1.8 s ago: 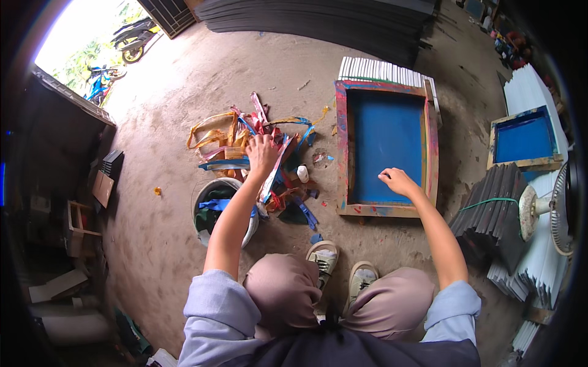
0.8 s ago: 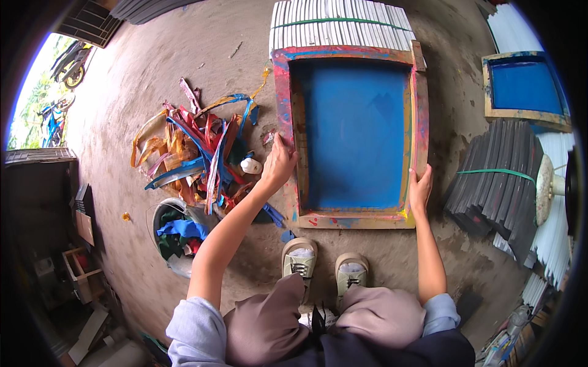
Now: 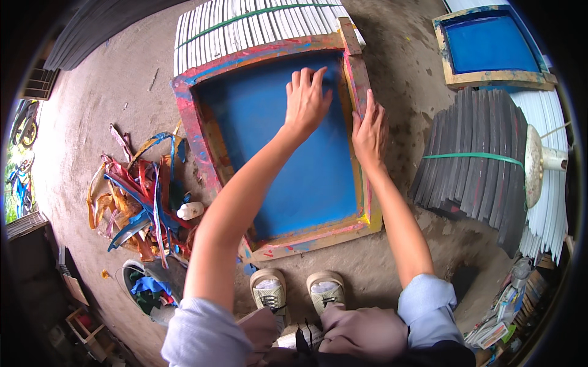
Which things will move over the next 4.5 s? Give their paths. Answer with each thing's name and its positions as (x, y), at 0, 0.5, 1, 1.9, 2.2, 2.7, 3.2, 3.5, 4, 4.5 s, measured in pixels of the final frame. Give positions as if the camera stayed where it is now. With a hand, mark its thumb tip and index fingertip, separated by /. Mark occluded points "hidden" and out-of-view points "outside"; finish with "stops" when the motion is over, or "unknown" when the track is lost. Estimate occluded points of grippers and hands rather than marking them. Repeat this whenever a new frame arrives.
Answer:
left hand: (329, 91)/(325, 70) (343, 68)/(337, 59) (338, 64)/(327, 60) (324, 76)/(316, 72) (256, 114)/(258, 110) (274, 110)/(271, 106) (341, 66)/(335, 63) (342, 65)/(335, 63) (345, 69)/(338, 61) (334, 80)/(336, 61)

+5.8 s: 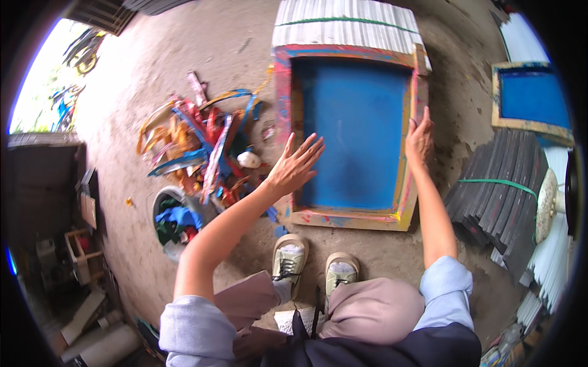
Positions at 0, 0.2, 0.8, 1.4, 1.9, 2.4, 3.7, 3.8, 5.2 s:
blue utility knife: (272, 213) (272, 213) (272, 213) (272, 213) (272, 213) (272, 213) (272, 213) (272, 213) (181, 220)
blue cloth scrap: (180, 217) (180, 217) (180, 217) (185, 228) (160, 237) (139, 256) (178, 266) stops
large dark green cloth scrap: (169, 231) (169, 231) (169, 231) (169, 231) (169, 231) (169, 231) (204, 207) (206, 213) (220, 200)
gray bucket: (182, 223) (182, 223) (182, 223) (186, 231) (169, 243) stops
left hand: (314, 175)/(324, 146) (256, 200)/(261, 174) (194, 219)/(181, 210) (188, 252)/(192, 254) (185, 241)/(175, 228) (145, 249)/(149, 247) (193, 216)/(187, 201) (197, 219)/(193, 204) (183, 178)/(208, 167)
right hand: (410, 119)/(427, 107) (408, 123)/(423, 106) (288, 159)/(286, 150) (209, 228)/(204, 219) (154, 228)/(158, 226) (169, 207)/(172, 202) (234, 164)/(231, 159) (252, 165)/(250, 158) (188, 246)/(187, 191)

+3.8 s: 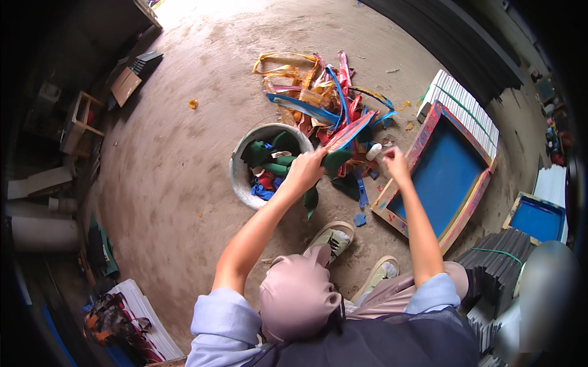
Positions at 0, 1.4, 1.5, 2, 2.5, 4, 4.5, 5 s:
blue utility knife: (362, 191) (470, 161) (456, 157) (452, 144) (447, 148) (401, 155) (395, 158) (401, 163)
large dark green cloth scrap: (331, 163) (408, 163) (403, 162) (413, 157) (403, 168) (385, 155) (380, 163) (384, 174)
left hand: (319, 163)/(327, 148) (424, 134)/(430, 141) (416, 130)/(422, 140) (418, 163)/(413, 141) (416, 158)/(423, 149) (392, 147)/(412, 136) (391, 152)/(407, 146) (400, 157)/(419, 152)
right hand: (377, 155)/(379, 150) (440, 175)/(448, 147) (424, 177)/(439, 144) (432, 149)/(435, 140) (427, 153)/(428, 142) (399, 162)/(407, 165) (392, 165)/(398, 167) (401, 175)/(401, 176)

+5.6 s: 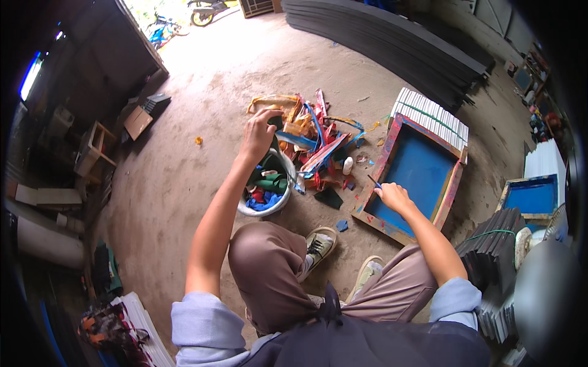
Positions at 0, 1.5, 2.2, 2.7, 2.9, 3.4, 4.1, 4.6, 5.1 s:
small white plastic bottle: (348, 165) (347, 165) (403, 153) (401, 189) (402, 185) (402, 182) (353, 170) (358, 167) (358, 167)
blue utility knife: (377, 184) (344, 190) stops
large dark green cloth scrap: (273, 151) (263, 176) stops
small dark green cloth piece: hidden (399, 195) (421, 192) (406, 197) (404, 195) (404, 193) (407, 190) (429, 175) (426, 174)
left hand: (273, 128)/(280, 114) (349, 176)/(343, 161) (406, 158)/(405, 159) (400, 198)/(396, 188) (399, 194)/(397, 184) (398, 191)/(399, 180) (356, 176)/(353, 167) (376, 175)/(379, 158) (380, 177)/(383, 161)
right hand: (374, 189)/(383, 192) (395, 191)/(395, 191) (425, 185)/(424, 182) (412, 192)/(410, 190) (409, 190)/(407, 188) (409, 189)/(407, 188) (411, 186)/(411, 184) (428, 179)/(429, 176) (405, 184)/(415, 170)

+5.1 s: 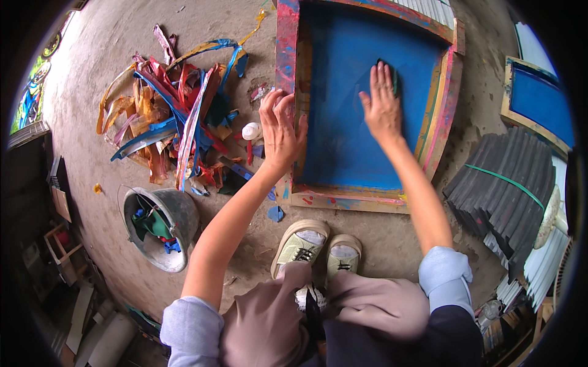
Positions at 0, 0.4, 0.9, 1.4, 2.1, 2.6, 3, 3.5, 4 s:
small dark green cloth piece: (390, 77) (403, 52) (348, 87) (318, 113) (331, 89) (366, 65) (362, 48) (382, 38) (375, 64)
left hand: (301, 117)/(291, 95) (297, 117)/(290, 97) (293, 118)/(286, 99) stops
right hand: (353, 103)/(365, 75) (369, 77)/(385, 50) (344, 119)/(349, 93) (330, 129)/(325, 105) (340, 105)/(339, 81) (369, 87)/(370, 64) (357, 71)/(353, 52) (353, 59)/(362, 36) (355, 98)/(360, 72)

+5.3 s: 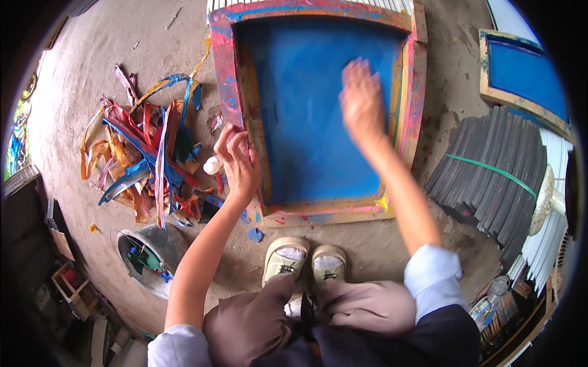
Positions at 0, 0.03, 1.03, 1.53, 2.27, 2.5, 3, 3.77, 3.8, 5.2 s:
small dark green cloth piece: (358, 68) (328, 91) (324, 132) (372, 98) (377, 97) (385, 54) (391, 84) (370, 116) (365, 124) (378, 73)
right hand: (342, 103)/(344, 77) (323, 129)/(320, 104) (332, 146)/(327, 124) (361, 116)/(375, 93) (360, 116)/(377, 95) (368, 76)/(384, 57) (400, 79)/(395, 76) (375, 115)/(371, 115) (376, 118)/(370, 116) (381, 79)/(381, 78)

